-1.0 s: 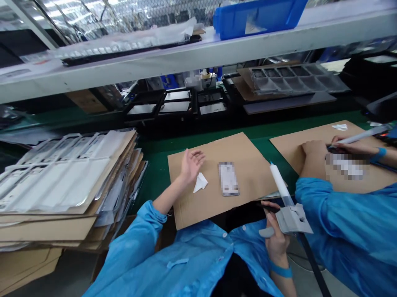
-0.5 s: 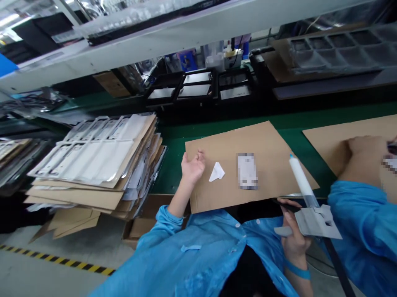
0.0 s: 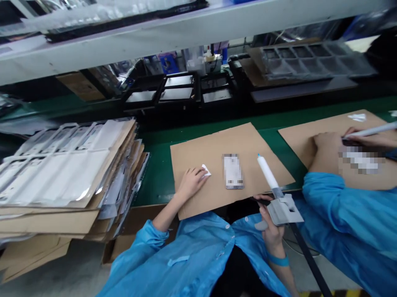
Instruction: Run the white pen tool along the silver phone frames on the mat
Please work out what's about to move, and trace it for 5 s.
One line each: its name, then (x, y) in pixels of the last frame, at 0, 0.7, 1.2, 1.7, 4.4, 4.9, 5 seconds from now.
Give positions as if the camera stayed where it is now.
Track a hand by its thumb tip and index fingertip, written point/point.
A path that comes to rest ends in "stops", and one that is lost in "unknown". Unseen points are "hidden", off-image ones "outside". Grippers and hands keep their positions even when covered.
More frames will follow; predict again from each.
white pen tool with grey grip: (279, 198) (283, 201) (274, 187) (267, 176) hidden hidden hidden
silver phone frame: (233, 171) (231, 158) hidden hidden hidden hidden hidden
crumpled white wipe: (206, 171) (190, 156) stops
left hand: (209, 177)/(208, 175) (232, 172)/(235, 158) (210, 185)/(205, 168) (176, 188)/(177, 173) (233, 173)/(232, 161) stops

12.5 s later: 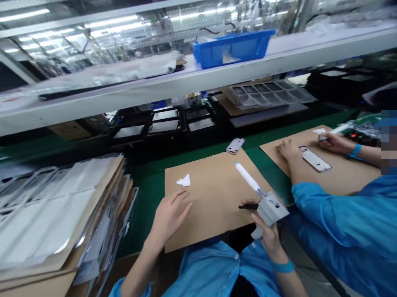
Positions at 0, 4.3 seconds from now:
left hand: (188, 203)/(189, 194) (231, 192)/(227, 180)

